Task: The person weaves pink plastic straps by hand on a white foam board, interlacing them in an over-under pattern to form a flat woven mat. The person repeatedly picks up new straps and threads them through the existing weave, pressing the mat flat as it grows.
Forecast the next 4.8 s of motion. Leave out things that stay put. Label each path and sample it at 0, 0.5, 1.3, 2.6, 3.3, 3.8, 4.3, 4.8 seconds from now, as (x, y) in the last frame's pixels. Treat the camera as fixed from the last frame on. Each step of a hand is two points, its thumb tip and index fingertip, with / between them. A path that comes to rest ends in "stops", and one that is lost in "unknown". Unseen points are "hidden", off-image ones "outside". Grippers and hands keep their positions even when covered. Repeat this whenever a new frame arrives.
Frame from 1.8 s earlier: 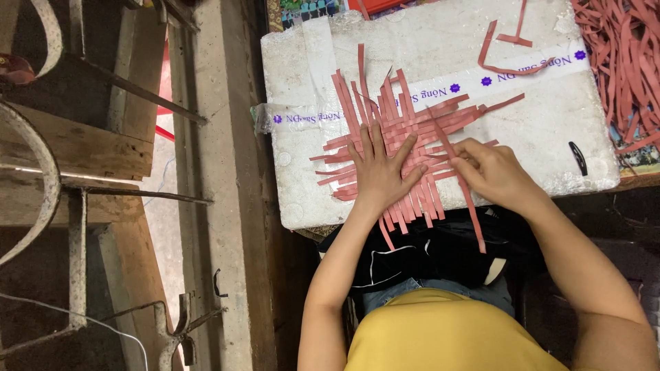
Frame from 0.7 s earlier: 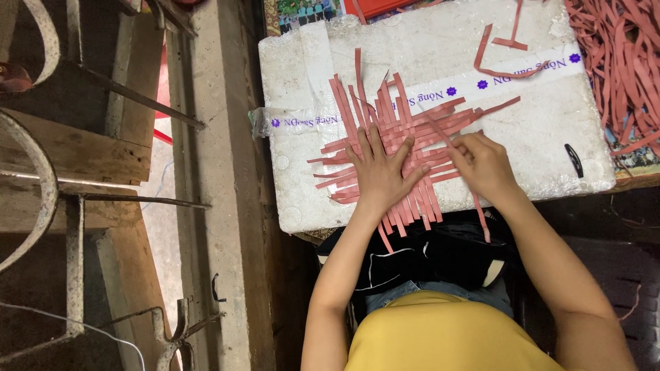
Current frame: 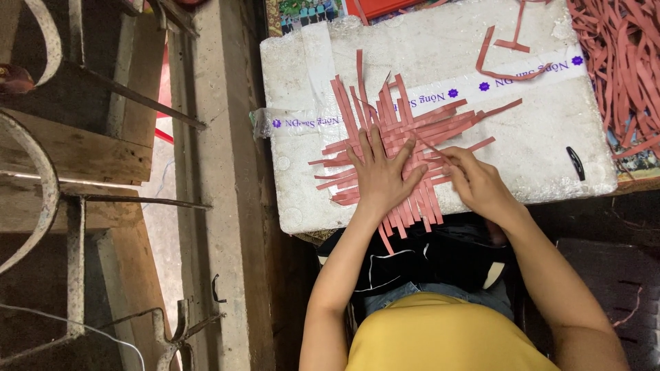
pink plastic strap: (456, 165) (456, 179) (521, 171) (489, 150) (534, 166) (469, 177) (472, 177) (466, 180)
right hand: (449, 169)/(441, 156) (435, 186)/(434, 175) (517, 157)/(500, 156) (489, 146)/(489, 130) (543, 155)/(527, 171) (458, 172)/(461, 173) (462, 160)/(473, 170) (461, 160)/(459, 167)

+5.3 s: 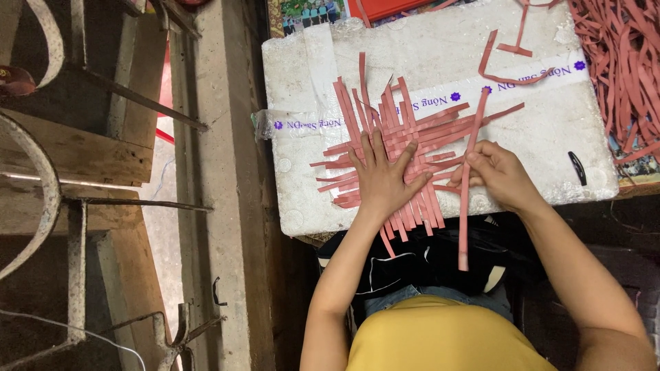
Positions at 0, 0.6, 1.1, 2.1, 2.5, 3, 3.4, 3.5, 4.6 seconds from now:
pink plastic strap: (466, 175) (470, 188) (452, 191) (439, 170) (448, 167) stops
left hand: (429, 176)/(415, 143) (432, 175)/(414, 140) (431, 175)/(415, 144) (435, 183)/(415, 145) (434, 184)/(414, 145) (440, 189)/(414, 144) (439, 190)/(414, 144) unknown
right hand: (469, 154)/(464, 160) (460, 173)/(450, 180) (440, 178)/(437, 167) (442, 157)/(448, 157) (458, 154)/(465, 157) (460, 151)/(470, 154) (464, 154)/(466, 157) (462, 156)/(466, 159) (456, 155)/(466, 158)

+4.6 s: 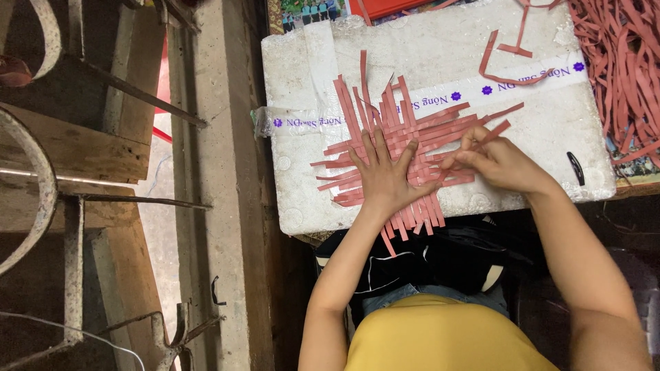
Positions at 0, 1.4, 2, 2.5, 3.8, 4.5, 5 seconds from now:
pink plastic strap: (448, 167) (433, 170) (432, 167) (435, 168) (444, 165) stops
right hand: (456, 153)/(466, 156) (426, 150)/(428, 146) (432, 153)/(433, 153) (432, 153)/(446, 155) (440, 155)/(446, 146) (445, 142)/(445, 139) (444, 147)/(446, 142)

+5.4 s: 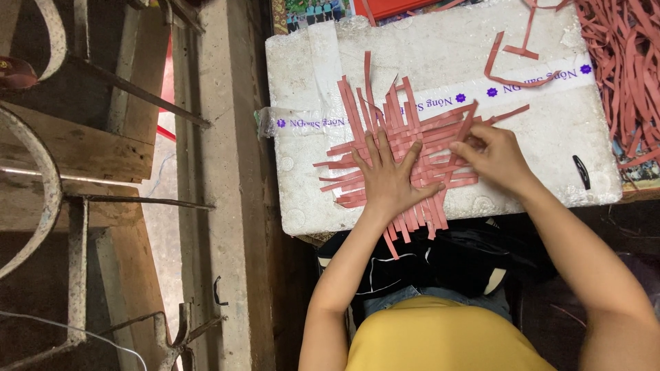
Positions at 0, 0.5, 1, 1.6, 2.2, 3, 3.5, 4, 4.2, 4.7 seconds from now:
pink plastic strap: (452, 166) (455, 163) (455, 164) (441, 171) (437, 170) (438, 166) (434, 163) (434, 167) stops
right hand: (443, 152)/(450, 148) (451, 147)/(461, 144) (453, 148)/(455, 139) (429, 146)/(433, 143) (427, 153)/(431, 120) (444, 196)/(439, 163) (440, 195)/(433, 162) (432, 136)/(432, 123) (425, 135)/(423, 111) (436, 133)/(443, 130)

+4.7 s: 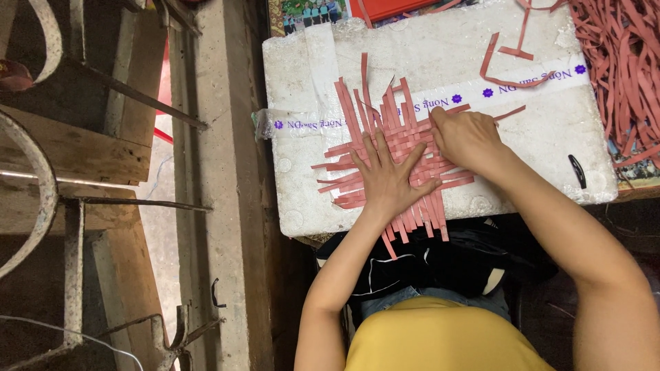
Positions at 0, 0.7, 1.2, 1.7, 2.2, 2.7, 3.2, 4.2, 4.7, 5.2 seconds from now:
right hand: (434, 132)/(441, 129) (433, 133)/(443, 137) (434, 134)/(441, 133) (439, 138)/(444, 140) (453, 131)/(463, 134) (441, 133)/(442, 121) (432, 133)/(431, 131) (418, 124)/(423, 120) (441, 121)/(436, 120) (439, 118)/(440, 117)

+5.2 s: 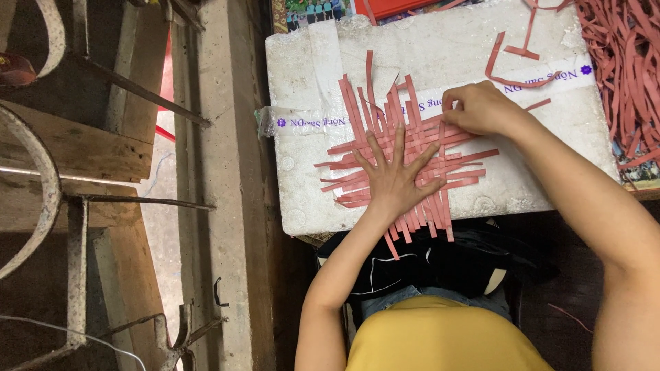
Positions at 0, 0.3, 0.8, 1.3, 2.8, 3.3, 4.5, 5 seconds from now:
left hand: (443, 183)/(437, 143) (444, 183)/(438, 143) (445, 183)/(438, 142) (445, 182)/(435, 139) (444, 184)/(439, 145) (445, 183)/(438, 144) (444, 185)/(424, 139) (428, 166)/(427, 141)
right hand: (445, 114)/(445, 113) (434, 118)/(442, 117) (440, 111)/(434, 105) (449, 107)/(448, 102) (446, 124)/(459, 126) (443, 121)/(450, 129) (447, 187)/(441, 143) (451, 178)/(444, 158)

